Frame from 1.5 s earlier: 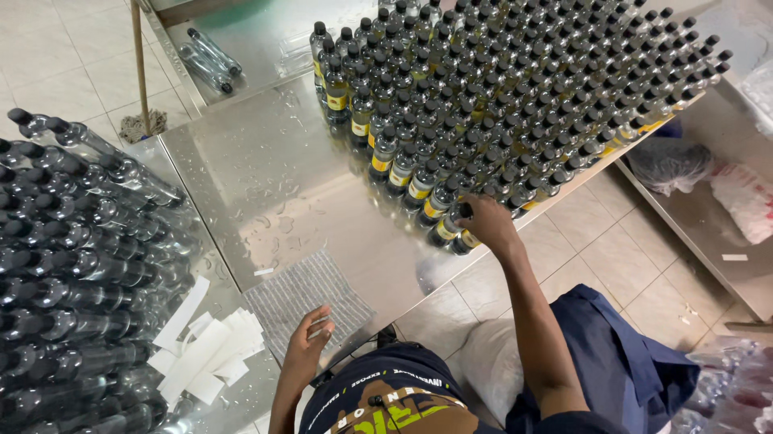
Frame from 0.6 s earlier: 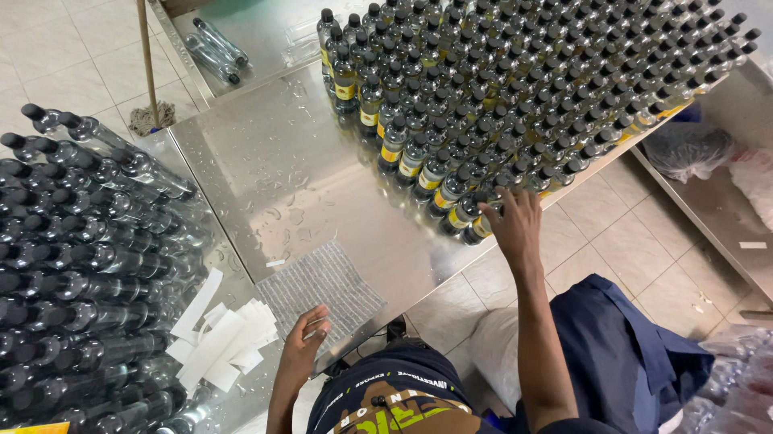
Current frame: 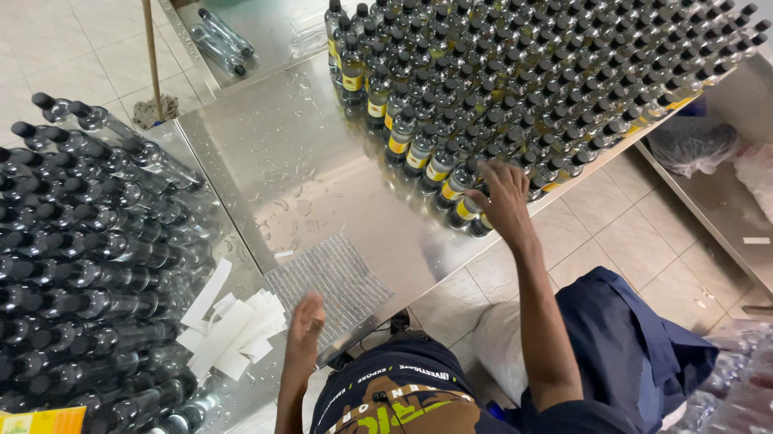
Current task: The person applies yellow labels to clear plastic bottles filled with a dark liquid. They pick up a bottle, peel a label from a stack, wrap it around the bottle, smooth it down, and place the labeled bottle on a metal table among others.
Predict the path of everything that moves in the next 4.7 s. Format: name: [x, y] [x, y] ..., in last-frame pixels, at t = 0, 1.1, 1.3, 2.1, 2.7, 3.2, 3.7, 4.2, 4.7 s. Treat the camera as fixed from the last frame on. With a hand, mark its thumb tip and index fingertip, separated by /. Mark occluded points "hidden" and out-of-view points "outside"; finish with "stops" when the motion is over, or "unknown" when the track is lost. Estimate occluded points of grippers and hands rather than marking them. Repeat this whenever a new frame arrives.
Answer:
clear bottle with black cap: hidden [176, 324] [135, 345] [312, 287] [286, 306] [293, 297] stops
yellow label: hidden hidden hidden [18, 423] [123, 384] [344, 259] [348, 261] [330, 286] [300, 271]
left hand: [320, 315]/[313, 294] outside/[187, 429] outside [100, 414]/[69, 411] [130, 375]/[117, 374] [321, 269]/[318, 260] [339, 260]/[336, 250] [303, 283]/[292, 266] [286, 288]/[276, 279]
right hand: [468, 192]/[478, 162] [165, 328]/[173, 309] [139, 350]/[140, 322] [310, 294]/[331, 275] [299, 291]/[293, 273] [325, 277]/[319, 249] [345, 278]/[336, 248] [327, 268]/[318, 242] [313, 305]/[300, 295]

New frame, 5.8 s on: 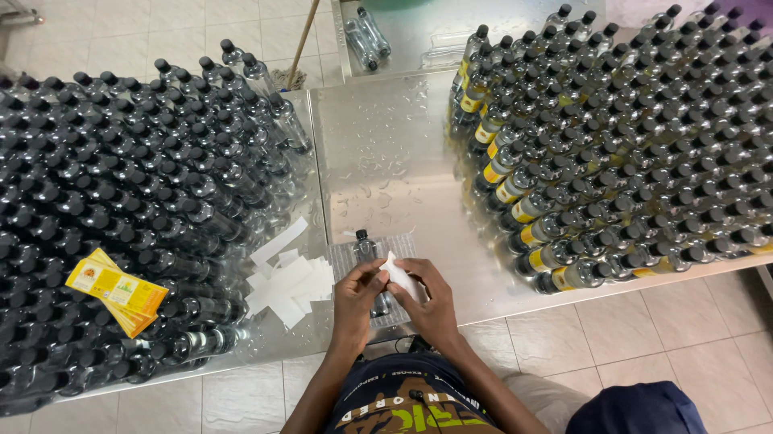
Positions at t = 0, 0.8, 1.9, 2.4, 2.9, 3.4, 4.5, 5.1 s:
yellow label: [402, 277] [392, 275] [382, 264] [390, 262] [384, 285] [373, 257] [385, 249] [376, 277]
white label backing strip: hidden hidden [371, 274] [384, 271] [370, 276] [294, 278] stops
left hand: [384, 272]/[384, 261] [390, 271]/[392, 265] [354, 253]/[347, 238] [390, 279]/[389, 248] [364, 268]/[375, 281] [260, 282]/[265, 284] [379, 251]/[378, 245] [362, 279]/[359, 277]
right hand: [389, 284]/[397, 260] [394, 278]/[398, 265] [403, 253]/[399, 255] [404, 260]/[402, 257] [377, 275]/[373, 273] [408, 256]/[405, 254] [398, 263]/[391, 249] [389, 298]/[393, 289]

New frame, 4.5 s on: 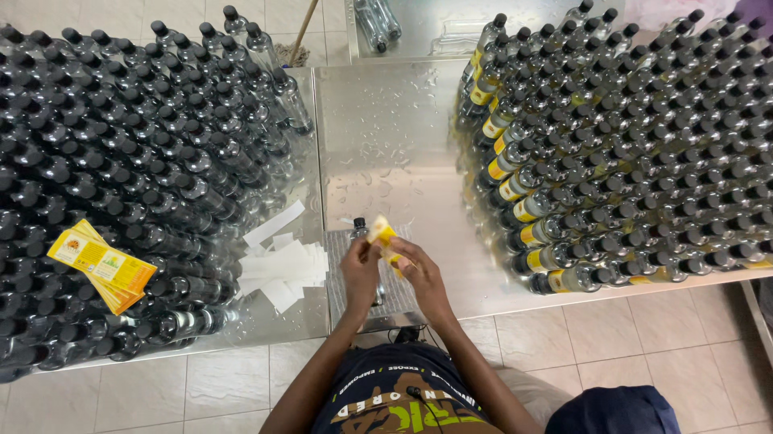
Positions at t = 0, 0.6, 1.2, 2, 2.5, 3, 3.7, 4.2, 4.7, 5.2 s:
clear bottle with black cap: [368, 265] [368, 265] [368, 265] [368, 265] [368, 265] [368, 265] [368, 265] [368, 265] [352, 272] [373, 267]
yellow label: [386, 241] [373, 267] [372, 274] [367, 267] [367, 267] [367, 267] [364, 268] [368, 268] [363, 276] [385, 259]
left hand: [380, 242]/[379, 236] [360, 269]/[356, 266] [360, 275]/[352, 278] [362, 266]/[358, 270] [361, 266]/[359, 271] [363, 266]/[360, 271] [372, 265]/[354, 265] [373, 301]/[353, 280] [311, 256]/[328, 241] [334, 203]/[349, 201]
right hand: [400, 257]/[392, 242] [386, 290]/[390, 280] [379, 270]/[386, 276] [373, 263]/[382, 266] [374, 263]/[382, 265] [372, 264]/[382, 265] [373, 267]/[384, 261] [367, 297]/[400, 276] [378, 316]/[387, 283] [423, 266]/[429, 249]

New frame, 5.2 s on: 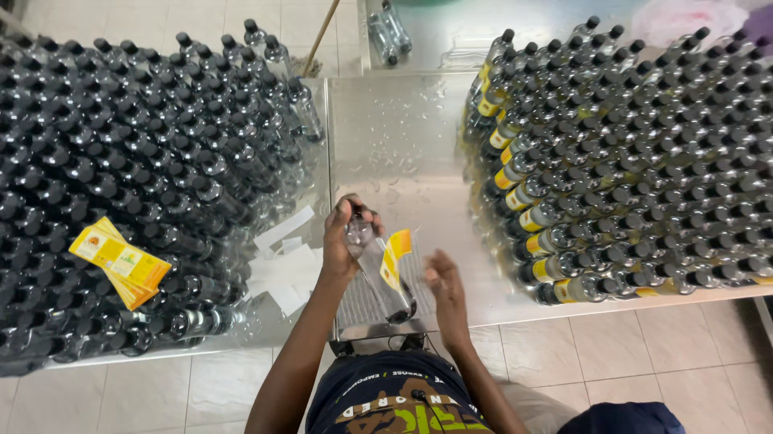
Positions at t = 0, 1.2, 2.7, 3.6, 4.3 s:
clear bottle with black cap: [382, 268] [397, 229] [379, 238] [396, 246] [438, 234]
yellow label: [394, 260] [408, 232] [387, 249] [400, 261] [437, 247]
left hand: [345, 204]/[360, 203] [397, 193]/[387, 192] [346, 214]/[344, 196] [354, 207]/[375, 203] [437, 275]/[431, 237]
right hand: [431, 268]/[437, 252] [401, 226]/[419, 187] [374, 298]/[413, 243] [392, 299]/[412, 255] [435, 290]/[428, 257]

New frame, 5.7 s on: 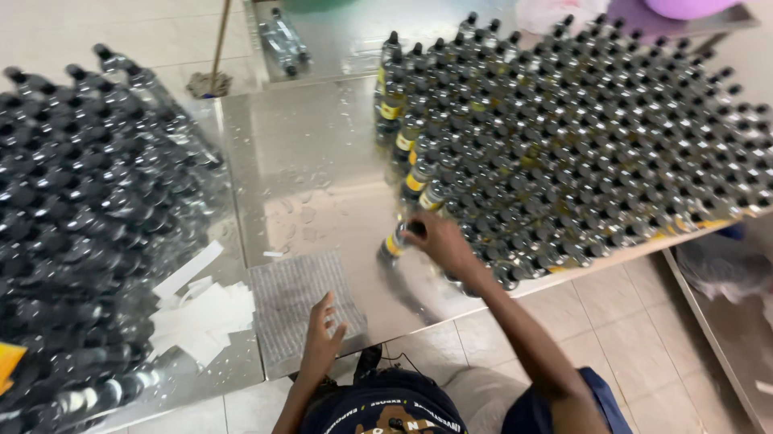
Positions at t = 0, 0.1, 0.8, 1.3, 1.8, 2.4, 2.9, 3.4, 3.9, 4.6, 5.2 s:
clear bottle with black cap: [399, 242] [387, 215] [389, 123] stops
clear bottle with black cap: [197, 142] [197, 142] [197, 142] [197, 142] [205, 152] [300, 298] [293, 297] stops
yellow label: [394, 246] [384, 219] [386, 130] stops
yellow label: hidden hidden hidden hidden outside outside outside [316, 283] [334, 281] [237, 318] outside
yellow label: hidden hidden hidden hidden hidden hidden hidden hidden hidden [250, 318] outside
left hand: [345, 322]/[330, 294] [315, 338]/[299, 315] [219, 404]/[200, 394] [170, 418]/[178, 401] [6, 391]/outside outside outside [281, 296]/[277, 280] [319, 284]/[314, 270] [211, 321]/[211, 308] outside
right hand: [402, 236]/[410, 227] [393, 198]/[398, 193] [402, 107]/[386, 96] [224, 154]/[231, 119] [191, 163]/[209, 137] [284, 296]/[302, 293] [289, 295]/[295, 269] [287, 301]/[289, 272] [327, 300]/[339, 264] [258, 302]/[269, 302] outside

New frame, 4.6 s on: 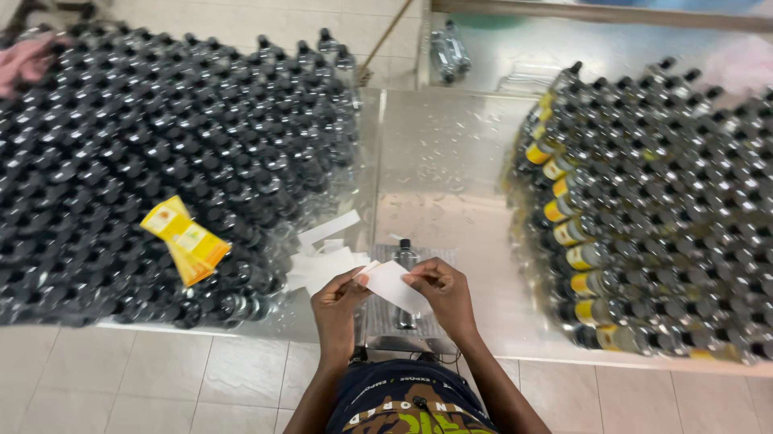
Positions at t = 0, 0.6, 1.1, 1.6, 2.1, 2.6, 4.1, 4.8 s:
yellow label: [389, 283] [219, 329] [285, 266] [411, 264] [468, 276] [470, 265] [441, 267] [444, 300]
yellow label: [401, 287] [173, 243] [185, 241] stops
left hand: [364, 278]/[362, 268] [168, 350]/[161, 337] [268, 274]/[265, 267] [400, 268]/[399, 261] [450, 272]/[447, 265] [451, 272]/[447, 262] [413, 265]/[406, 247] [440, 281]/[433, 252]
right hand: [406, 276]/[414, 279] [198, 244]/[194, 253] [289, 283]/[288, 247] [409, 277]/[418, 252] [456, 286]/[468, 262] [471, 280]/[475, 259] [465, 275]/[458, 279] [454, 280]/[449, 278]

